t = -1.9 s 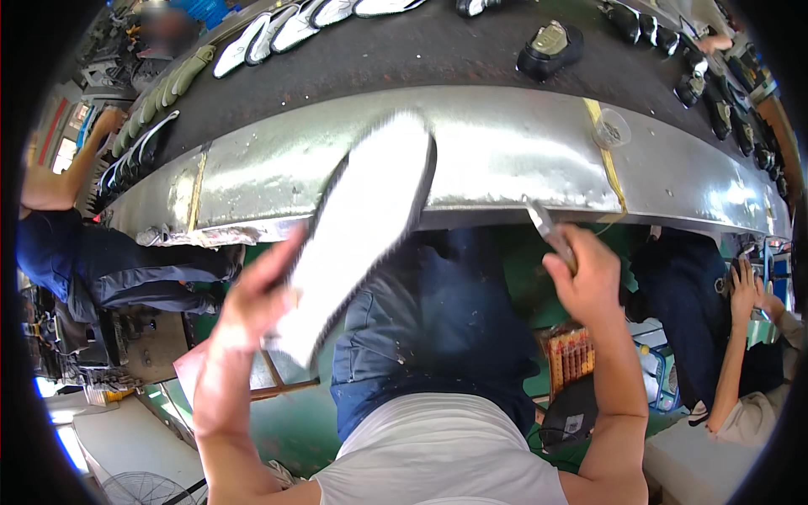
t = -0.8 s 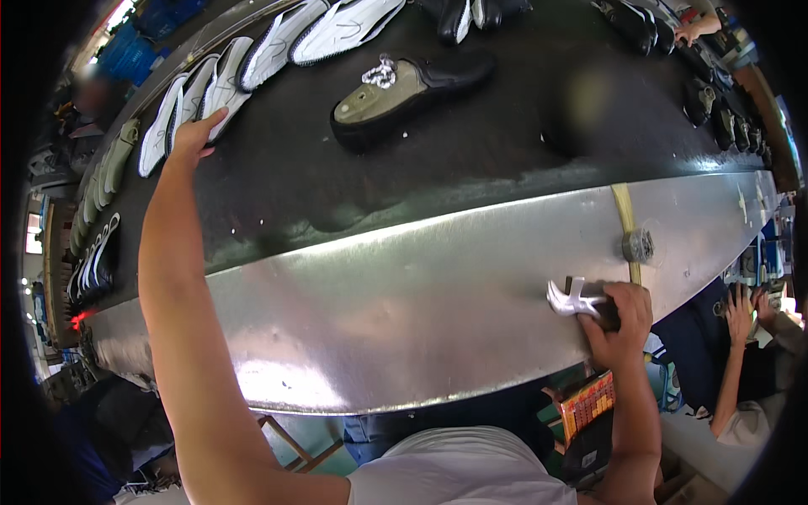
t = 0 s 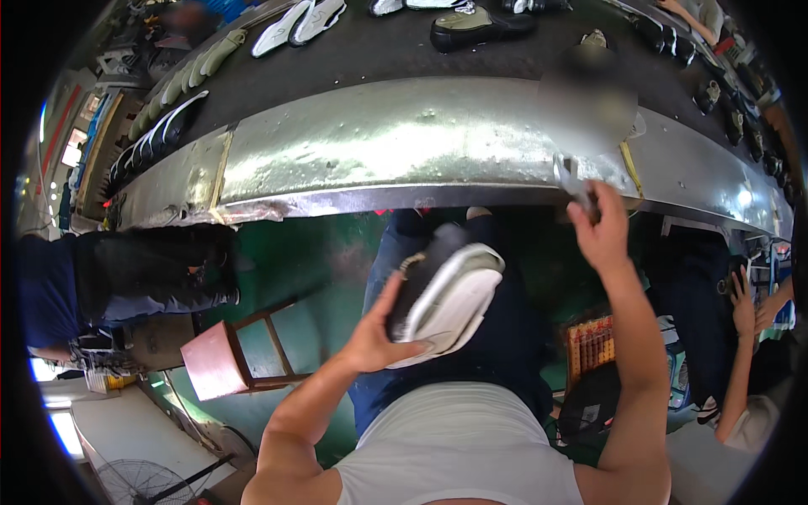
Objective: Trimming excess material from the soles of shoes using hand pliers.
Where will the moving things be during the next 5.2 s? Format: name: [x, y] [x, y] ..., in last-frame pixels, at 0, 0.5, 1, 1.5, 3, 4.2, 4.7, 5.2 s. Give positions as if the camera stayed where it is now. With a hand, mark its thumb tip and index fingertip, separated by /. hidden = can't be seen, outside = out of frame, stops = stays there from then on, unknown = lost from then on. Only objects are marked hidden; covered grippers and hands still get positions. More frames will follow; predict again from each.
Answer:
metal lasting pliers: [579, 189] [553, 284] [493, 314] [484, 299] [494, 330] [488, 298] [501, 282] [518, 283]
black and olive shoe with white sole: [442, 300] [468, 298] [455, 308] [449, 310] [481, 298] [474, 288] stops
left hand: [425, 350]/[397, 273] [507, 267]/[475, 235] [447, 281]/[442, 240] [440, 280]/[444, 250] [462, 349]/[446, 295] [459, 308]/[448, 274] [462, 307]/[469, 274] [465, 303]/[462, 266]
right hand: [571, 207]/[587, 184] [539, 309]/[537, 300] [492, 339]/[484, 337] [484, 315]/[489, 300] [512, 340]/[517, 333] [503, 316]/[509, 307] [506, 300]/[512, 297] [520, 299]/[530, 305]

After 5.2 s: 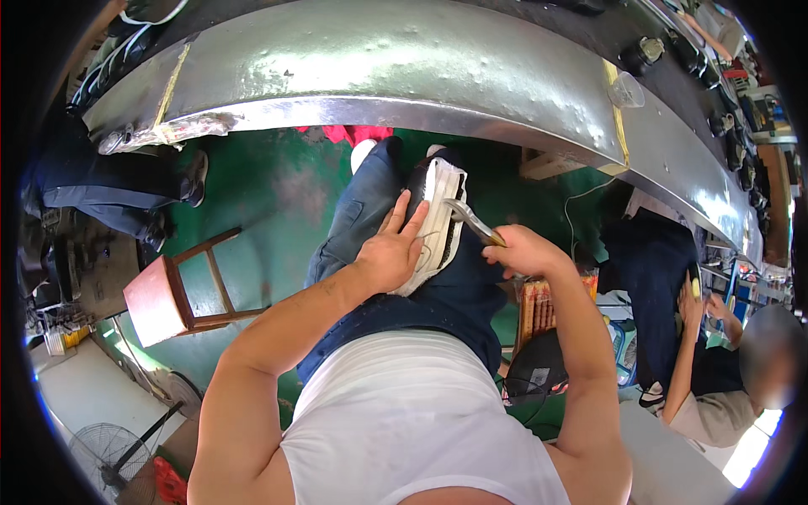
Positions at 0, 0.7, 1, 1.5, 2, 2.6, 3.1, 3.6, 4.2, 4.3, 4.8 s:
metal lasting pliers: [480, 227] [439, 238] [436, 259] [472, 252] [481, 253] [434, 250] [453, 240] [477, 245] [442, 234] [445, 231] [427, 278]
black and olive shoe with white sole: [432, 223] [425, 230] [431, 231] [434, 228] [413, 250] [417, 245] stops
left hand: [420, 242]/[421, 201] [397, 263]/[379, 237] [404, 274]/[388, 234] [401, 277]/[398, 219] [442, 212]/[431, 193] [393, 223]/[406, 215] [419, 235]/[411, 199] [421, 239]/[436, 209] [426, 238]/[405, 200] [426, 240]/[408, 201] [431, 233]/[429, 218]
right hand: [481, 245]/[489, 253] [447, 257]/[464, 259] [445, 277]/[453, 283] [474, 278]/[476, 280] [478, 284]/[478, 278] [444, 279]/[455, 268] [451, 267]/[461, 264] [475, 252]/[463, 266] [453, 247]/[464, 250] [454, 253]/[468, 259] [445, 300]/[447, 286]

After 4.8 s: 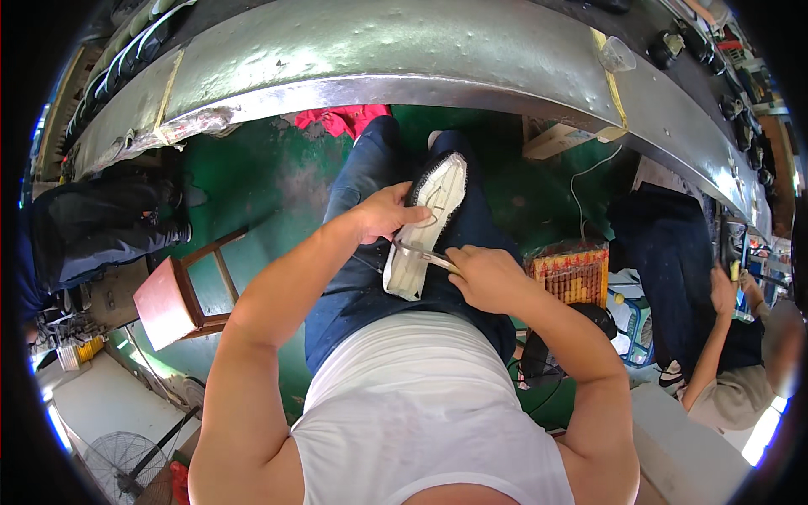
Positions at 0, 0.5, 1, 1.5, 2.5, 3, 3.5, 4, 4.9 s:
metal lasting pliers: [432, 258] [432, 262] [447, 294] [460, 221] [591, 80] [587, 96] [590, 81] [531, 160] [435, 229]
black and olive shoe with white sole: [424, 226] [420, 228] [434, 225] [432, 229] outside outside stops
black and olive shoe with white sole: hidden hidden hidden hidden outside outside outside [417, 239] [389, 227]
left hand: [433, 212]/[431, 198] [424, 208]/[420, 198] [426, 239]/[406, 199] [417, 263]/[398, 217] outside outside [236, 33]/[276, 16] [418, 261]/[404, 194] [380, 179]/[389, 151]
right hand: [452, 279]/[453, 265] [444, 282]/[450, 270] [469, 306]/[476, 300] [466, 244]/[468, 253] [588, 97]/[612, 87] [588, 113]/[613, 97] [589, 98]/[612, 87] [530, 186]/[536, 179] [430, 256]/[421, 255]

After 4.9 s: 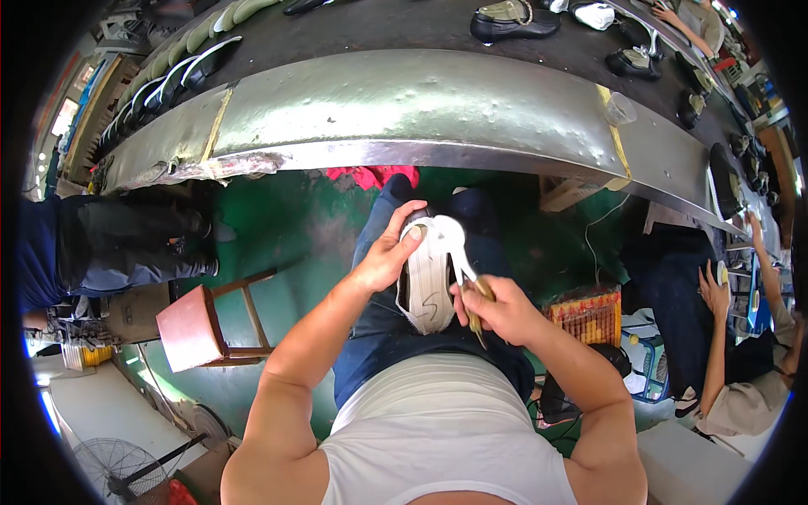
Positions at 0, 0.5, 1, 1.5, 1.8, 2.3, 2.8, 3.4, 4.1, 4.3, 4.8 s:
metal lasting pliers: [466, 275] [467, 273] [458, 269] [450, 255] [443, 258] [472, 246] [501, 271] [472, 294] [479, 254] [484, 261] [470, 231]
black and olive shoe with white sole: [427, 273] [426, 271] [427, 270] [419, 272] [413, 271] [419, 264] [456, 266] [469, 268] [464, 262] [463, 260] [458, 255]
left hand: [419, 230]/[425, 205] [415, 226]/[416, 203] [419, 231]/[421, 202] [407, 237]/[408, 211] [398, 228]/[401, 209] [400, 279]/[399, 263] [432, 291]/[444, 259] [433, 278]/[447, 262] [443, 267]/[439, 239] [445, 272]/[449, 240] [458, 281]/[460, 241]
right hand: [461, 299]/[453, 299] [460, 295]/[456, 290] [459, 287]/[447, 291] [466, 274]/[474, 270] [464, 279]/[472, 277] [447, 270]/[468, 268] [488, 295]/[494, 293] [500, 311]/[500, 296] [501, 269]/[500, 257] [498, 278]/[504, 273] [477, 247]/[488, 247]

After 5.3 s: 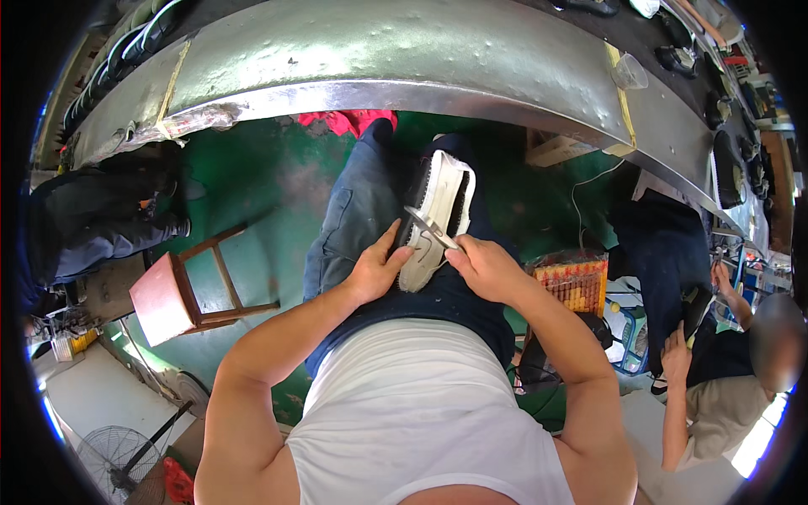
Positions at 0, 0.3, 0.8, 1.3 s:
metal lasting pliers: [437, 232] [433, 253] [449, 227] [409, 218]
black and olive shoe with white sole: [434, 220] [439, 213] [410, 204] [393, 206]
left hand: [406, 248]/[394, 222] [422, 275]/[400, 215] [378, 228]/[376, 187] [362, 217]/[359, 184]
right hand: [447, 251]/[459, 254] [440, 269]/[456, 267] [449, 260]/[455, 258] [411, 247]/[423, 246]

